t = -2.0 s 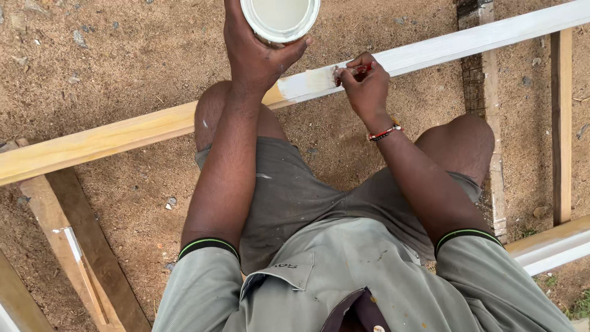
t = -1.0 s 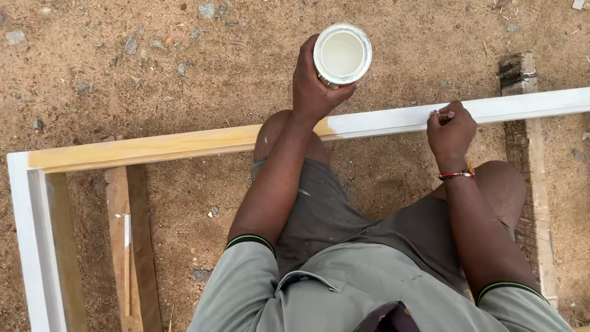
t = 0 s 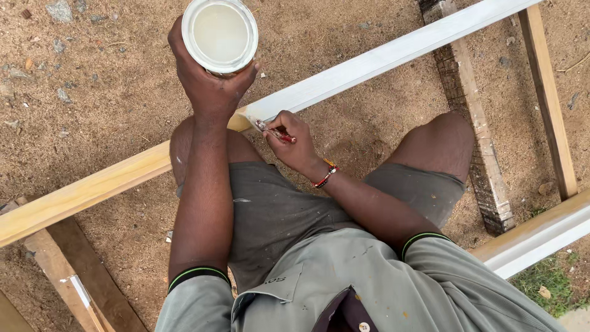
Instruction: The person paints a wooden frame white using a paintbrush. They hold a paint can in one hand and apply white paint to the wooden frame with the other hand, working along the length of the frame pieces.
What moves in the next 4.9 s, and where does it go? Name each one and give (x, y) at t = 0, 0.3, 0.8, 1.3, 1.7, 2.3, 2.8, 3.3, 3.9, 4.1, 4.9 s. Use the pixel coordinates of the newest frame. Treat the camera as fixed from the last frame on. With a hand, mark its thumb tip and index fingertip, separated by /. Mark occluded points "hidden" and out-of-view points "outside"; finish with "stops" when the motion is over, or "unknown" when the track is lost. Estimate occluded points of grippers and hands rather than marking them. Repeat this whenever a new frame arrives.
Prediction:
open can of white paint: (219, 36) (219, 31) (223, 36) (225, 36) (221, 31) (212, 31) (228, 28) (238, 26) (242, 38) (237, 37) (237, 46)
red-handled paintbrush: (267, 129) (398, 68) (284, 130) (326, 83) (328, 68) (278, 113) (464, 2) (366, 97) (321, 122) (308, 133) (351, 114)
left hand: (258, 64)/(190, 22) (258, 62)/(191, 20) (259, 63)/(196, 19) (262, 63)/(197, 24) (256, 60)/(188, 22) (252, 55)/(182, 17) (264, 54)/(198, 10) (267, 57)/(211, 6) (273, 67)/(216, 15) (272, 69)/(212, 16) (270, 73)/(210, 27)
right hand: (276, 130)/(283, 127) (396, 71)/(404, 75) (293, 135)/(298, 133) (321, 80)/(323, 81) (335, 60)/(338, 59) (285, 118)/(287, 113) (452, 7)/(456, 11) (358, 83)/(364, 91) (324, 146)/(317, 129) (315, 159)/(304, 149) (342, 125)/(347, 120)

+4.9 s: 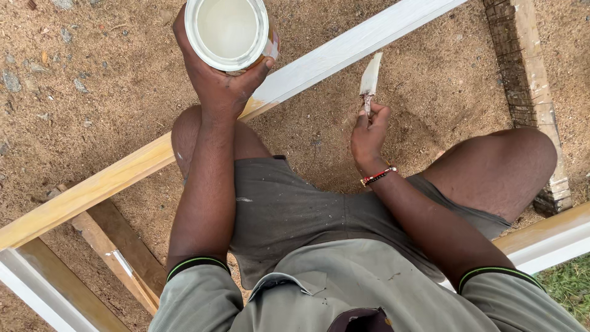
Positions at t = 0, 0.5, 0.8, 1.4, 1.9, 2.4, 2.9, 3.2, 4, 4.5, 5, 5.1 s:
open can of white paint: (230, 31) (232, 25) (231, 29) (224, 30) (215, 29) (218, 21) (222, 23) (191, 31) (190, 41) (211, 62) (210, 55) (212, 54)
red-handled paintbrush: (369, 95) (271, 118) (292, 114) (286, 121) (350, 73) (294, 99) outside (269, 94) (290, 103) outside outside outside
left hand: (270, 60)/(195, 13) (277, 62)/(201, 9) (274, 59)/(199, 10) (269, 55)/(188, 14) (263, 51)/(175, 18) (264, 46)/(183, 3) (262, 45)/(183, 5) (242, 49)/(151, 16) (235, 69)/(155, 19) (245, 88)/(180, 33) (248, 83)/(180, 36) (251, 79)/(180, 34)
right hand: (358, 108)/(365, 102) (283, 140)/(285, 130) (307, 130)/(306, 123) (298, 133)/(297, 121) (373, 110)/(352, 82) (304, 97)/(302, 95) outside (280, 88)/(283, 84) (299, 106)/(298, 98) outside outside outside

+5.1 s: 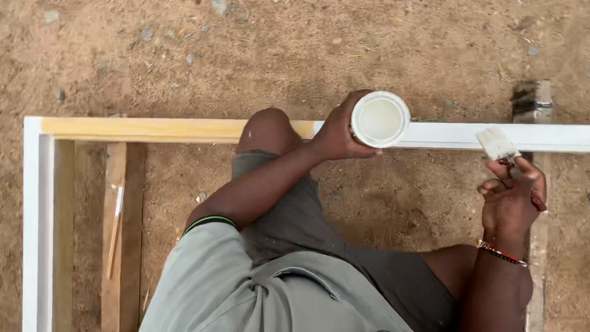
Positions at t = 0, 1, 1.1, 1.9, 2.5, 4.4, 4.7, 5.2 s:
open can of white paint: (379, 120) (421, 191) (407, 194) hidden hidden hidden hidden (312, 223)
red-handled paintbrush: (509, 164) (425, 130) (424, 127) hidden hidden hidden hidden hidden
thin wooden stir stick with white tip: (115, 231) (115, 231) (115, 231) (115, 231) (115, 231) (115, 231) (88, 139) (99, 102)
left hand: (381, 154)/(377, 94) (449, 229)/(436, 152) (438, 234)/(426, 149) (205, 183)/(183, 172) (182, 173)/(164, 163) (171, 164)/(155, 158) (153, 171)/(144, 161) (159, 123)/(156, 117)
right hand: (533, 174)/(516, 165) (495, 138)/(480, 121) (488, 135)/(475, 117) (478, 126)/(470, 113) (325, 101)/(315, 91) unknown

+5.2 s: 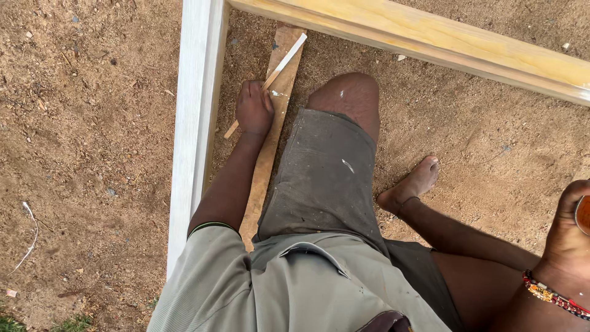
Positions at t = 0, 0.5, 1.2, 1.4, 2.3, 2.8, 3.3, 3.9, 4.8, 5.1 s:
open can of white paint: (584, 214) (584, 191) (584, 123) (539, 129) (463, 132) (391, 111) (390, 110) (381, 122) stops
red-handled paintbrush: hidden hidden (504, 57) (437, 66) (560, 107) (496, 94) (420, 108) (404, 128) (407, 135) (406, 136)
thin wooden stir stick with white tip: (265, 86) (294, 51) (305, 65) stops
left hand: (265, 91)/(261, 84) (301, 51)/(304, 41) (447, 173)/(499, 56) (462, 181)/(500, 73) (396, 155)/(410, 97) (368, 130)/(371, 85) (364, 129)/(369, 90) (343, 125)/(347, 120) (346, 128)/(351, 128) (350, 131)/(350, 129)

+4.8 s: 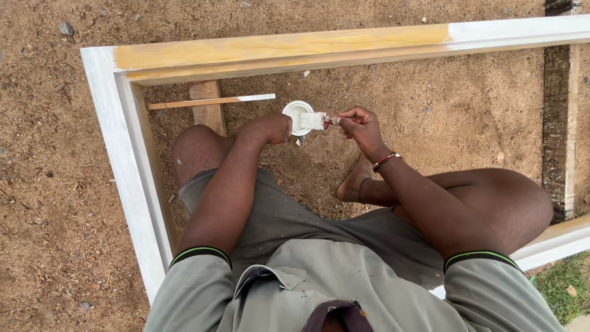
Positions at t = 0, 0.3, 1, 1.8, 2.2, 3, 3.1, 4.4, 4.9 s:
red-handled paintbrush: (330, 121) (330, 122) (332, 138) (357, 85) (283, 101) (291, 89) (353, 74) (463, 31) (406, 57)
left hand: (281, 137)/(287, 135) (285, 137)/(285, 136) (283, 117)/(282, 113) (269, 85)/(271, 80) (235, 64)/(239, 55) (239, 63)/(244, 54) (241, 62)/(247, 54) (274, 79)/(276, 76) (351, 176)/(337, 172)
right hand: (340, 118)/(339, 117) (342, 125)/(345, 125) (339, 146)/(340, 135) (346, 100)/(350, 96) (293, 111)/(292, 102) (304, 103)/(303, 98) (359, 87)/(360, 80) (464, 44)/(467, 39) (409, 73)/(409, 65)

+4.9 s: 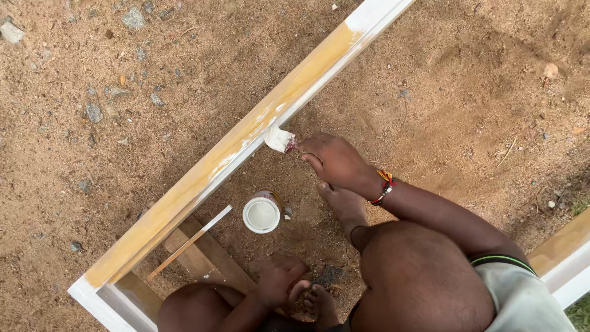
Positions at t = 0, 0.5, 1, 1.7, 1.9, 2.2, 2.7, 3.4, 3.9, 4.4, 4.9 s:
red-handled paintbrush: (291, 144) (325, 105) (356, 69) (319, 103) (440, 36) (292, 149) (329, 97) (308, 112) (449, 42) (372, 93) (270, 181)
left hand: (309, 280)/(302, 274) (293, 260)/(287, 257) (301, 259)/(298, 253) (294, 251)/(289, 247) (285, 252)/(283, 247) (269, 252)/(266, 249) (272, 247)/(268, 241) (267, 244)/(264, 238) (257, 236)/(252, 231) (222, 209)/(219, 200) (162, 236)/(168, 228)

